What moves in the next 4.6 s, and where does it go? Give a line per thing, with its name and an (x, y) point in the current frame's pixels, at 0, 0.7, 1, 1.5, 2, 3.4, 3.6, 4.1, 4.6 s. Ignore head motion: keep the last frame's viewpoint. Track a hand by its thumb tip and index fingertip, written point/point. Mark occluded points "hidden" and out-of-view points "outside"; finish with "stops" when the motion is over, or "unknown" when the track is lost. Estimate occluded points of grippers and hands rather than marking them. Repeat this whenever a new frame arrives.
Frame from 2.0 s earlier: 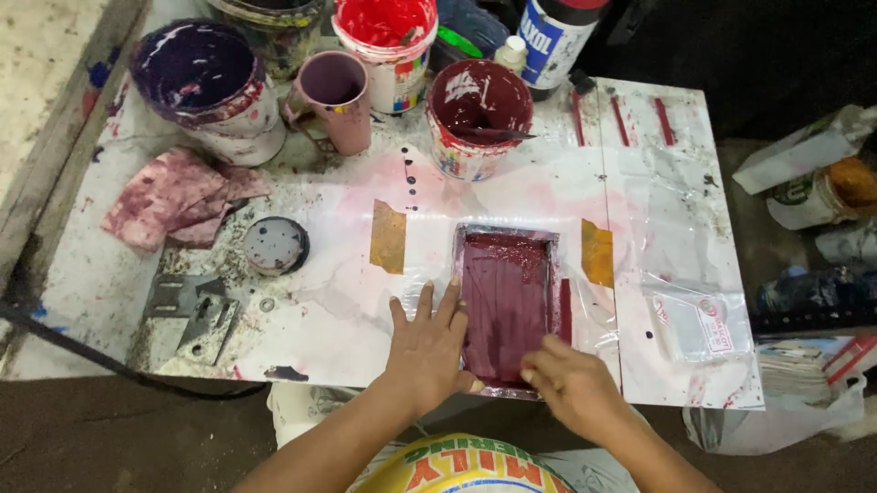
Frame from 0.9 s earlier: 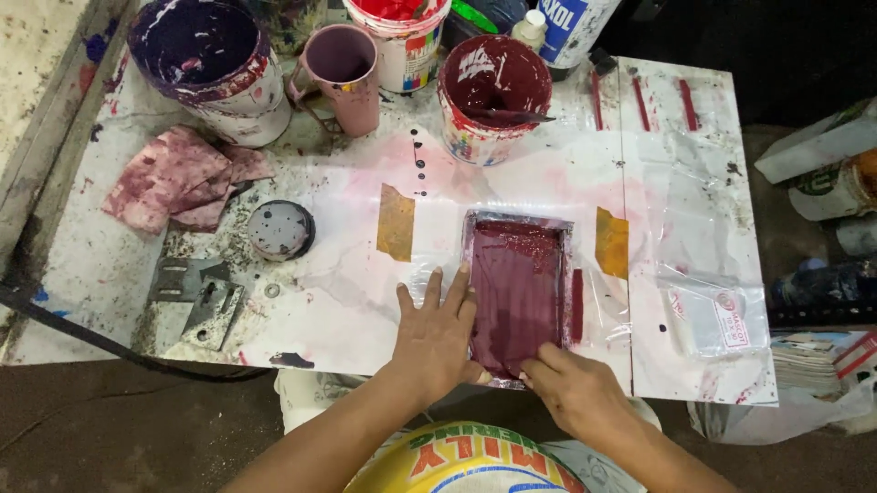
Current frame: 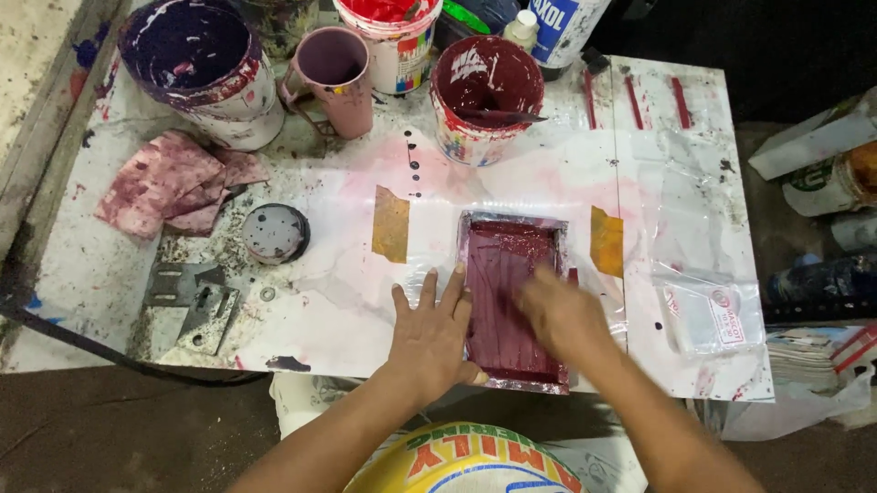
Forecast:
small orange squeegee with ink-covered blade: (518, 292) (532, 282) (503, 243) (518, 376) (489, 253) (530, 342) (530, 368) (534, 242) (546, 237)
right hand: (524, 303)/(531, 303) (534, 289)/(536, 279) (509, 250)/(511, 246) (523, 382)/(515, 378) (496, 255)/(496, 253) (533, 343)/(532, 341) (532, 371)/(535, 371) (536, 249)/(541, 243) (551, 241)/(554, 241)

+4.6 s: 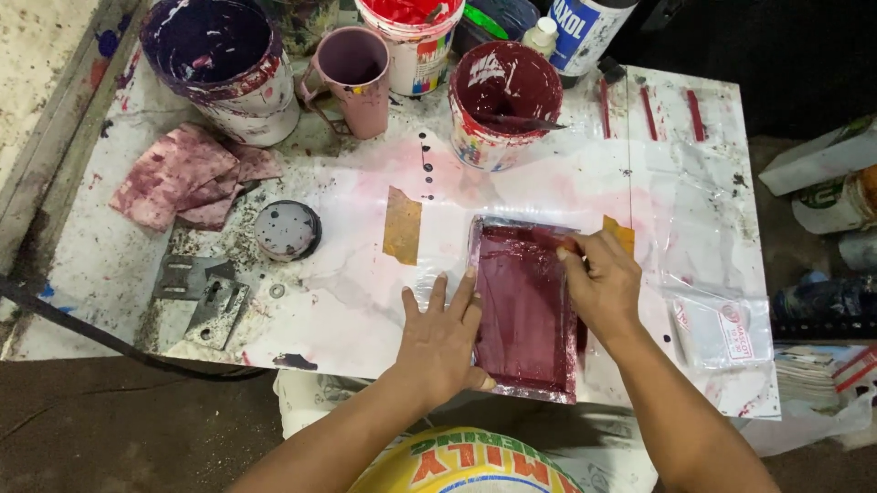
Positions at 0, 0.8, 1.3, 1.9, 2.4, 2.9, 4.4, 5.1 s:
small orange squeegee with ink-covered blade: (558, 244) (547, 255) (549, 259) (510, 246) (490, 238) (497, 275) (547, 247) (546, 253)
right hand: (563, 248)/(566, 248) (556, 258)/(555, 258) (558, 264)/(556, 262) (521, 249)/(518, 246) (501, 238)/(499, 240) (501, 274)/(508, 280) (554, 251)/(556, 247) (561, 259)/(552, 249)

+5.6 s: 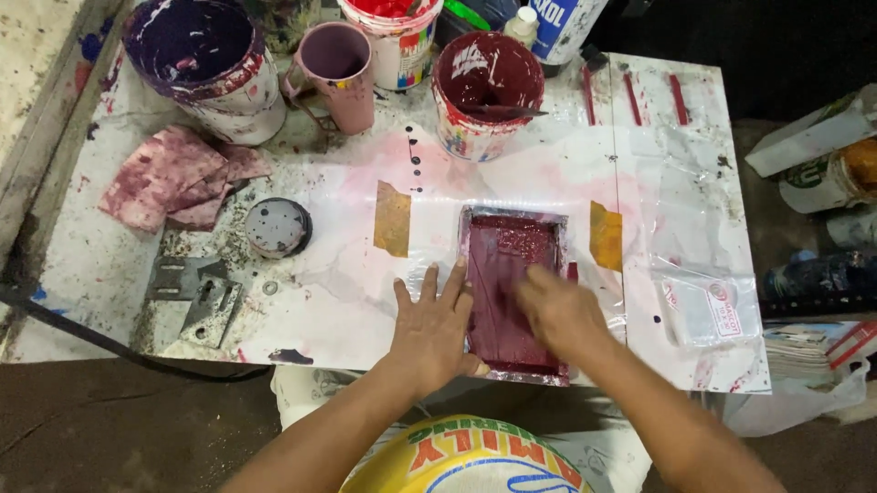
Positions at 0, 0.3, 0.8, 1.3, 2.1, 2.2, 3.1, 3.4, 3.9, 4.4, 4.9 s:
small orange squeegee with ink-covered blade: (515, 289) (520, 367) (545, 243) (549, 243) (547, 253) (548, 248) (482, 248) (493, 334) (533, 274) (542, 247) (543, 263)
right hand: (535, 289)/(525, 299) (528, 371)/(525, 373) (550, 251)/(556, 246) (560, 250)/(560, 246) (556, 259)/(556, 257) (556, 257)/(557, 254) (486, 249)/(496, 255) (519, 339)/(510, 344) (542, 284)/(544, 274) (546, 254)/(551, 249) (546, 270)/(547, 266)

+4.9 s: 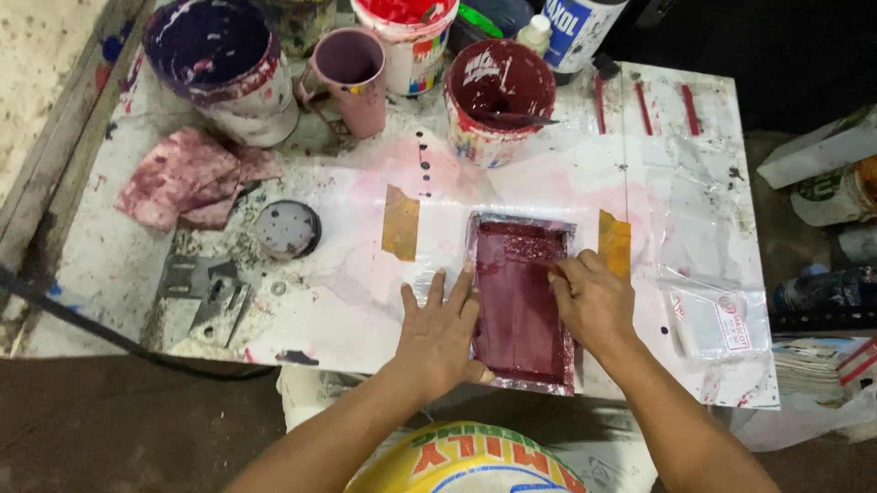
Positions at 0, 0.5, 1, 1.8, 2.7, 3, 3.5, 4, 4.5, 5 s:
small orange squeegee with ink-covered blade: (551, 270) (486, 230) (490, 306) (559, 251) (539, 281) (527, 346) (520, 367) (524, 258) (517, 375) (517, 380)
right hand: (554, 277)/(555, 273) (496, 227)/(500, 234) (502, 313)/(510, 321) (564, 259)/(566, 255) (546, 292)/(548, 280) (529, 350)/(525, 339) (530, 378)/(526, 371) (533, 262)/(537, 266) (530, 385)/(524, 375) (532, 391)/(525, 378)

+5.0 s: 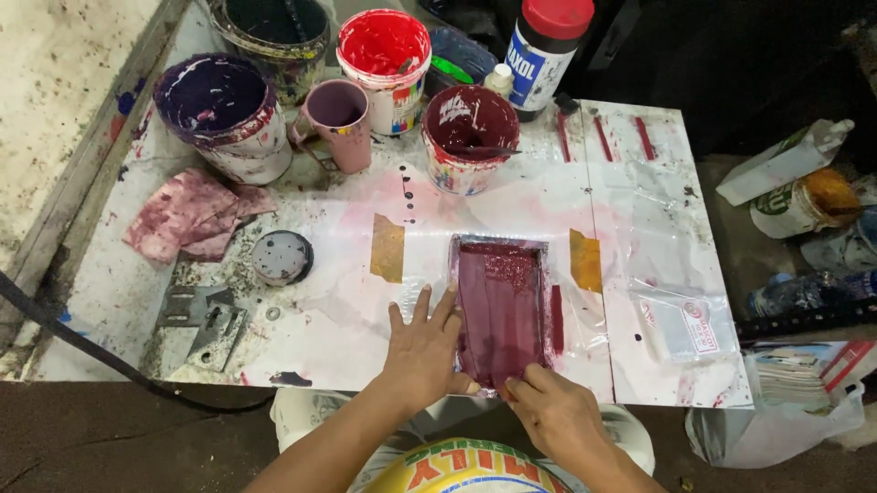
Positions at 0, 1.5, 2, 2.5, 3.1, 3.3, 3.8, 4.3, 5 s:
left hand: (477, 388)/(458, 316) (462, 323)/(444, 310) (460, 319)/(445, 310) (462, 319)/(444, 319) (465, 325)/(447, 325) (465, 325)/(446, 323) (456, 312)/(437, 321) (458, 336)/(442, 340) (452, 333)/(441, 338)
right hand: (516, 398)/(508, 386) (605, 342)/(602, 331) (604, 342)/(603, 333) (603, 340)/(604, 332) (602, 343)/(603, 336) stops

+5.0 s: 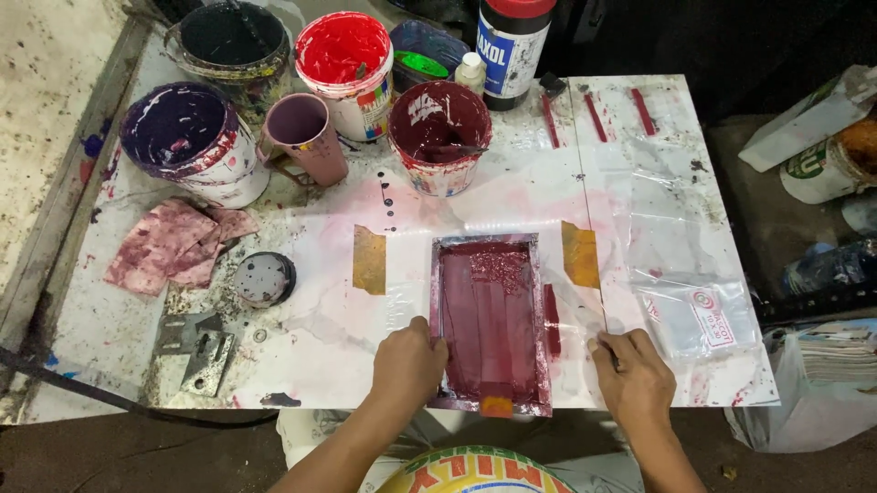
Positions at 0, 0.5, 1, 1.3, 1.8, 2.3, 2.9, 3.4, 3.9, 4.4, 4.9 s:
small screen-printing frame with maroon ink: (489, 323) (413, 301) (424, 312) (428, 316) (428, 316) (432, 317) stops
small orange squeegee with ink-covered blade: (496, 398) (425, 381) (432, 390) (436, 390) stops
left hand: (437, 342)/(428, 348) (366, 328)/(350, 340) (375, 339)/(358, 344) (381, 338)/(366, 345) stops

